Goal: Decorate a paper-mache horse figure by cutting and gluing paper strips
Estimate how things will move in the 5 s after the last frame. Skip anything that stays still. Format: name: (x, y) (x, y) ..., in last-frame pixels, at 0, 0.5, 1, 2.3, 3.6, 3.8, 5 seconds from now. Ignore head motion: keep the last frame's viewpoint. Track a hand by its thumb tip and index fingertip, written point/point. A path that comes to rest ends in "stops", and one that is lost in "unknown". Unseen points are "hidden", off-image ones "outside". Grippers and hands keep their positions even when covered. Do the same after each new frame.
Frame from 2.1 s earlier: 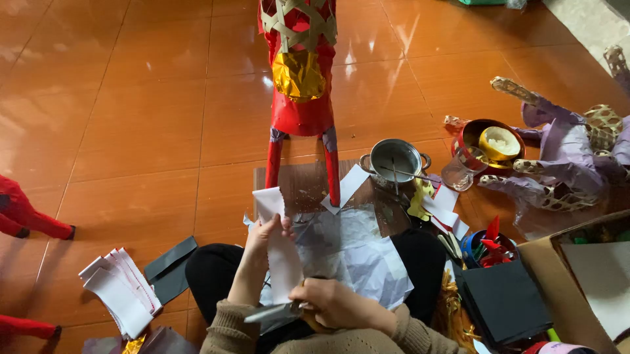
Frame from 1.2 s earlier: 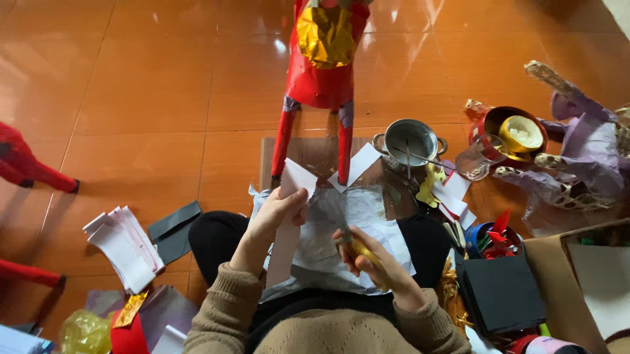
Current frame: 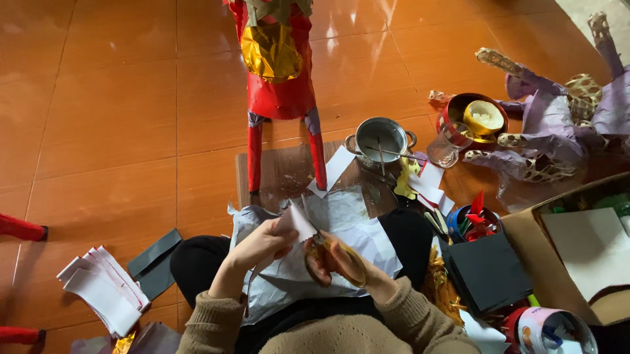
yellow-handled pinking scissors: (323, 245) (342, 220) (379, 187) stops
stack of red-and-white paper strips: (286, 228) (262, 238) (227, 261) (255, 254) (350, 207) (371, 205) (360, 212)
thin glue stick: (381, 157) (381, 157) (381, 157) (381, 157) (381, 157) (381, 157) (371, 146)
left hand: (297, 237)/(289, 240) (275, 227)/(273, 229) (229, 230)/(234, 232) (262, 213)/(263, 210) (326, 226)/(328, 216) (342, 216)/(353, 214) (311, 222)/(313, 224)
right hand: (329, 242)/(307, 252) (329, 220)/(334, 214) (375, 192)/(378, 185) (402, 186)/(401, 182) (376, 180)/(372, 172) (396, 188)/(399, 180) (354, 162)/(360, 164)

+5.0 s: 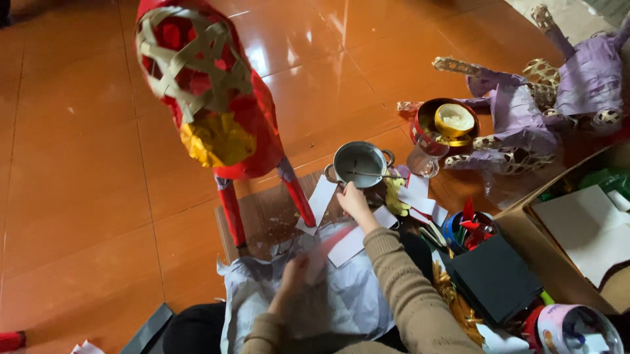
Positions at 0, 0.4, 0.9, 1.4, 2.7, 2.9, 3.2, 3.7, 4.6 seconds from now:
red-and-white serrated paper strip: (325, 250) (293, 247) (286, 255) (290, 251) (289, 249) (288, 248) (288, 248) stops
thin glue stick: (351, 175) (363, 175) (355, 201) (359, 196) (285, 259) (307, 283) (319, 285) (277, 227) (293, 225)
left hand: (309, 262)/(311, 263) (287, 266)/(289, 265) (293, 274)/(279, 268) (295, 263)/(294, 268) (299, 268)/(301, 271) (294, 267)/(297, 270) (291, 267)/(294, 271) (297, 265)/(297, 268) (296, 261)/(299, 264)
right hand: (339, 194)/(345, 194) (367, 189)/(369, 183) (361, 214)/(360, 209) (363, 202)/(356, 204) (305, 267)/(307, 266) (333, 297)/(325, 294) (346, 302)/(339, 295) (299, 244)/(291, 238) (303, 233)/(306, 240)

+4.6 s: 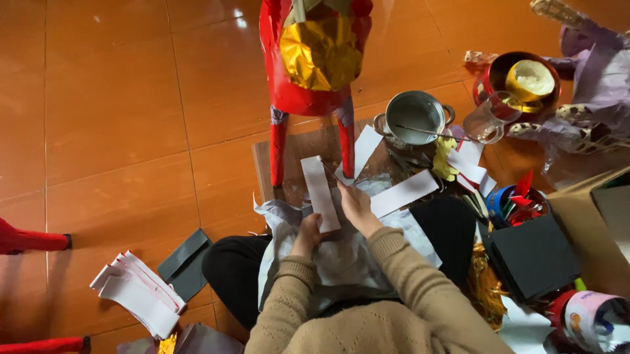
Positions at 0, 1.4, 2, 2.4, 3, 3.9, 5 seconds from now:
red-and-white serrated paper strip: (320, 194) (325, 171) (324, 154) outside outside outside outside
left hand: (323, 211)/(324, 214) (310, 175)/(322, 168) (272, 175)/(271, 171) outside outside outside outside
right hand: (341, 185)/(341, 192) (346, 187)/(329, 179) (411, 118)/(408, 107) outside outside outside outside

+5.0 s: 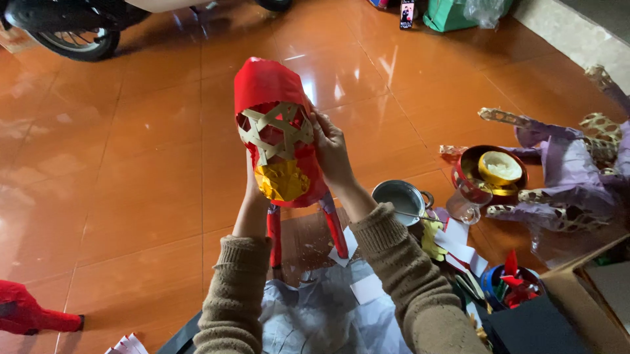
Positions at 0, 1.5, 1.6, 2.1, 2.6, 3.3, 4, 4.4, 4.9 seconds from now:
stack of red-and-white paper strips: (368, 288) (368, 288) (368, 288) (395, 259) (390, 265) (387, 264) (366, 260) stops
thin glue stick: hidden (396, 224) (396, 224) (396, 224) (393, 210) (386, 234) (351, 265) (322, 249) (328, 280)
left hand: (259, 129)/(261, 115) (304, 261)/(307, 258) (330, 279)/(332, 275) (375, 285)/(365, 279) (367, 272)/(370, 276) (376, 269)/(371, 268) (310, 278)/(313, 279) (317, 281)/(318, 282) (319, 283)/(322, 283)
right hand: (304, 113)/(292, 110) (366, 262)/(363, 260) (374, 277)/(369, 272) (424, 253)/(418, 250) (395, 228)/(399, 217) (398, 241)/(393, 245) (373, 278)/(374, 286) (335, 263)/(328, 256) (336, 284)/(335, 278)

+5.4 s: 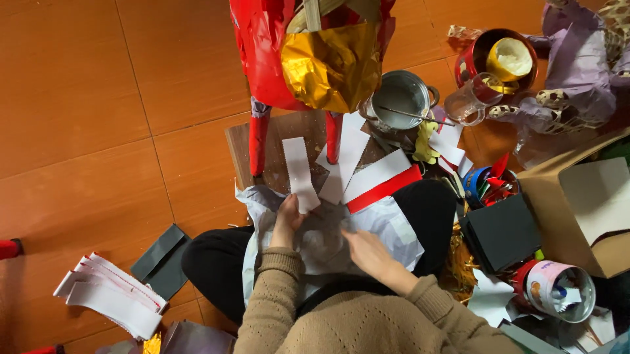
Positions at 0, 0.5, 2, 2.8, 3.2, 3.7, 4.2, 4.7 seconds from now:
red-and-white serrated paper strip: (300, 174) (301, 178) (284, 142) (293, 149) (308, 154) (320, 164) (309, 128) outside
thin glue stick: (333, 222) (304, 159) (343, 168) (382, 119) hidden hidden hidden hidden
left hand: (294, 189)/(292, 187) (295, 194)/(294, 194) (273, 141)/(278, 132) (277, 155)/(279, 143) (295, 162)/(296, 164) (298, 166)/(312, 175) (251, 170)/(248, 166) unknown
right hand: (353, 244)/(341, 237) (324, 183)/(317, 170) (376, 204)/(369, 191) (402, 150)/(396, 137) (365, 138)/(360, 136) (339, 162)/(340, 163) (437, 104)/(433, 104) outside

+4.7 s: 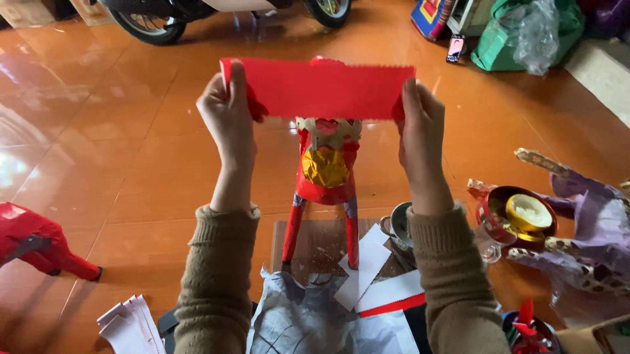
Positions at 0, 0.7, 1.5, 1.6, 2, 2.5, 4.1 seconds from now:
red-and-white serrated paper strip: (319, 90) (334, 108) (329, 113) (328, 113) (331, 119) stops
red-and-white serrated paper strip: (362, 277) (362, 277) (362, 277) (362, 277) (362, 277) (362, 277) (353, 294)
left hand: (235, 61)/(249, 98) (286, 90)/(293, 87) (297, 104)/(305, 107) (304, 105)/(309, 100) (300, 143)/(295, 92) (310, 137)/(318, 132) (328, 295)/(334, 310)
right hand: (408, 77)/(395, 114) (377, 99)/(371, 119) (363, 102)/(362, 99) (358, 105)/(362, 97) (386, 112)/(381, 84) (379, 112)/(361, 92) (336, 316)/(337, 320)

